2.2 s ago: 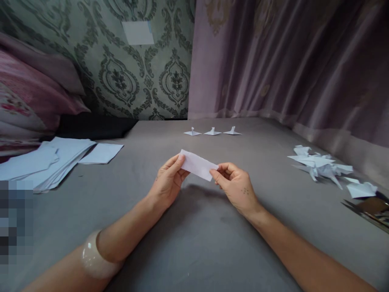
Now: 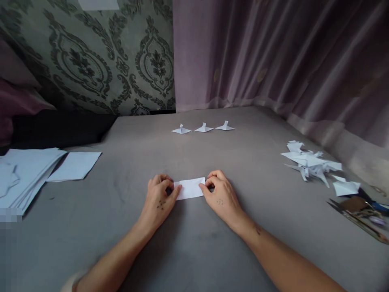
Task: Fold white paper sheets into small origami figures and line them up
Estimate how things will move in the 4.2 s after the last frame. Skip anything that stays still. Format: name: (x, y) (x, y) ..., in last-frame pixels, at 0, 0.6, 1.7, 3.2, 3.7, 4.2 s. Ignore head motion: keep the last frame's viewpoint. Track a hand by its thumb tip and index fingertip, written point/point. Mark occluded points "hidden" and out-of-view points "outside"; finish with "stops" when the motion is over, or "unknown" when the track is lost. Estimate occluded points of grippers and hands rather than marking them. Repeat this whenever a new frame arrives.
left hand: (180, 185)/(175, 193) (181, 186)/(177, 193) (176, 187)/(180, 185) (164, 215)/(177, 205) (163, 215)/(176, 204) (157, 214)/(171, 208)
right hand: (202, 184)/(205, 189) (205, 183)/(206, 190) (206, 184)/(200, 182) (180, 223)/(183, 198) (182, 223)/(189, 196) (212, 206)/(212, 200)

